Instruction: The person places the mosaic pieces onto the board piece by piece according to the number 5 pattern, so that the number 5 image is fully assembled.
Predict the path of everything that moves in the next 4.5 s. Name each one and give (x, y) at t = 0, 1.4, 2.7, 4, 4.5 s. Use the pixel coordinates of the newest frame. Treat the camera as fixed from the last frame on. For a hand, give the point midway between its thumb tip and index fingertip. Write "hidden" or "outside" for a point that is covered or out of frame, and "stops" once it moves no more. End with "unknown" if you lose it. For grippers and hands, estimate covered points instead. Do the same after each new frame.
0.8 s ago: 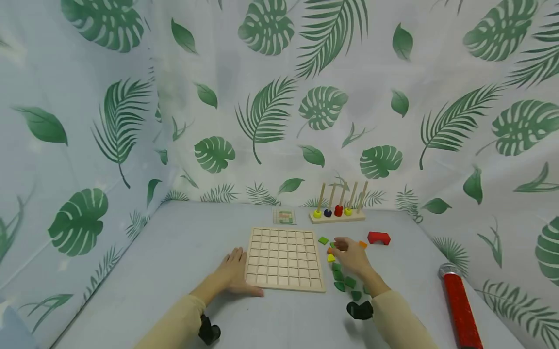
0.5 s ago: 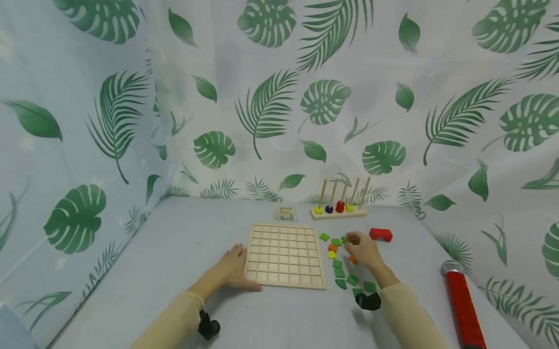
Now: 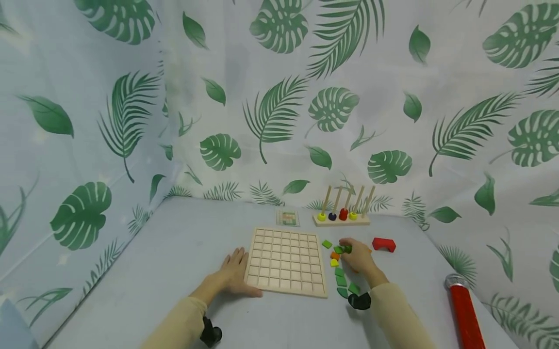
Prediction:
light green square tile: (339, 250) (325, 242) (302, 243) stops
right hand: (349, 247) (335, 240) (312, 240) (361, 243) (360, 247)

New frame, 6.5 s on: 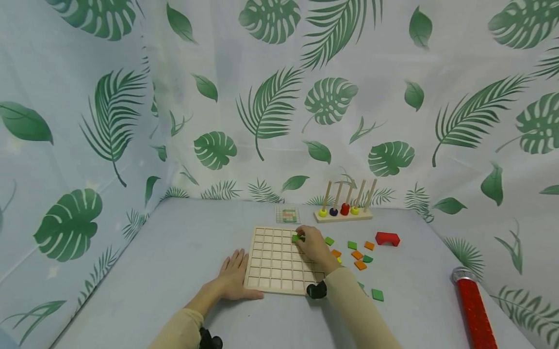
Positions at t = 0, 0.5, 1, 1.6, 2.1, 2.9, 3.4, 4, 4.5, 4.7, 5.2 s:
light green square tile: (329, 240) (329, 240) (329, 240) (329, 240) (329, 240) (331, 238) (317, 236) (293, 237) (287, 237) stops
right hand: (304, 236) (305, 237) (317, 231) (340, 235) (340, 239) (343, 236) (328, 233) (304, 234) (297, 234) stops

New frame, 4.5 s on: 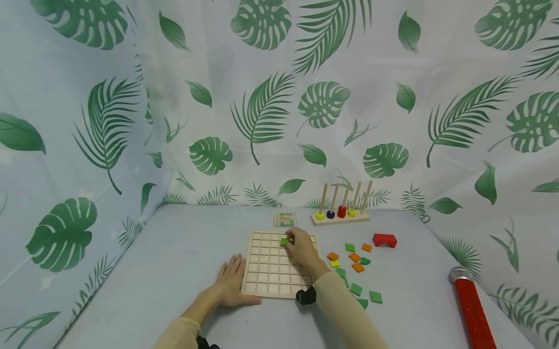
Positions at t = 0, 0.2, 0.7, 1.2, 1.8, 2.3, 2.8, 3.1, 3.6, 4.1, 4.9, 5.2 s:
dark green quarter-circle tile: (365, 261) (365, 261) (365, 261) (365, 261) (365, 261) (365, 261) (365, 261) (365, 261) (363, 261) (364, 261) (363, 255) (346, 246)
right hand: (294, 238) (294, 238) (294, 239) (294, 240) (304, 239) (343, 240) (375, 249) (376, 256) (372, 258) (370, 260) (369, 256) (352, 247)

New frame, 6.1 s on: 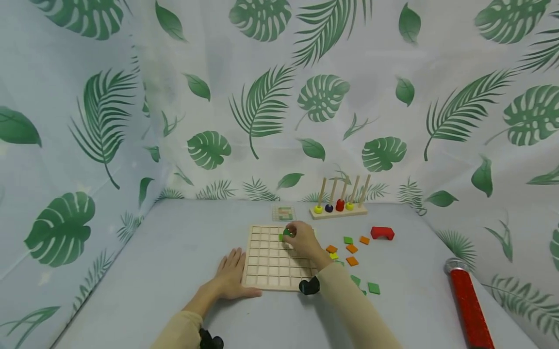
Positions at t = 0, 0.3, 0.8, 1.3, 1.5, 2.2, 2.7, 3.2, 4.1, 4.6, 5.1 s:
dark green quarter-circle tile: (286, 232) (278, 231) (274, 233) (275, 234) stops
orange square tile: (364, 239) (364, 239) (364, 239) (364, 239) (364, 239) (364, 239) (364, 239) (364, 240) (364, 241) (364, 241) (353, 235)
right hand: (294, 232) (284, 232) (282, 233) (282, 234) (283, 236) (286, 232) (318, 226) (354, 230) (373, 239) (375, 238) (363, 232)

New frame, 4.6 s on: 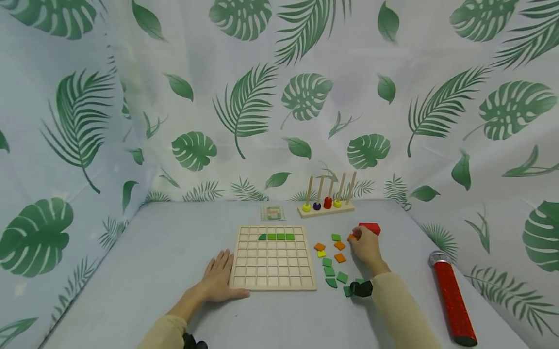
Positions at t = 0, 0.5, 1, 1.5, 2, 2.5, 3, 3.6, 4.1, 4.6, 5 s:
orange square tile: (351, 238) (340, 232) (311, 234) (286, 241) (266, 244) stops
right hand: (361, 234) (350, 228) (319, 230) (294, 236) (275, 240) (271, 240) (272, 239) (288, 234) (316, 232) (331, 238) (328, 243)

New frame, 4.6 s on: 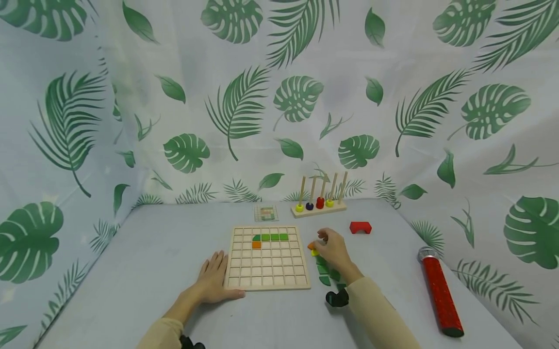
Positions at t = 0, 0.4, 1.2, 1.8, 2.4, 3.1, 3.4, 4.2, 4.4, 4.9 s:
orange square tile: (312, 246) (312, 245) (303, 239) (273, 247) (257, 252) stops
right hand: (324, 237) (321, 242) (312, 236) (282, 244) (267, 249) (266, 249) (266, 249) (290, 236) (303, 233) (336, 235)

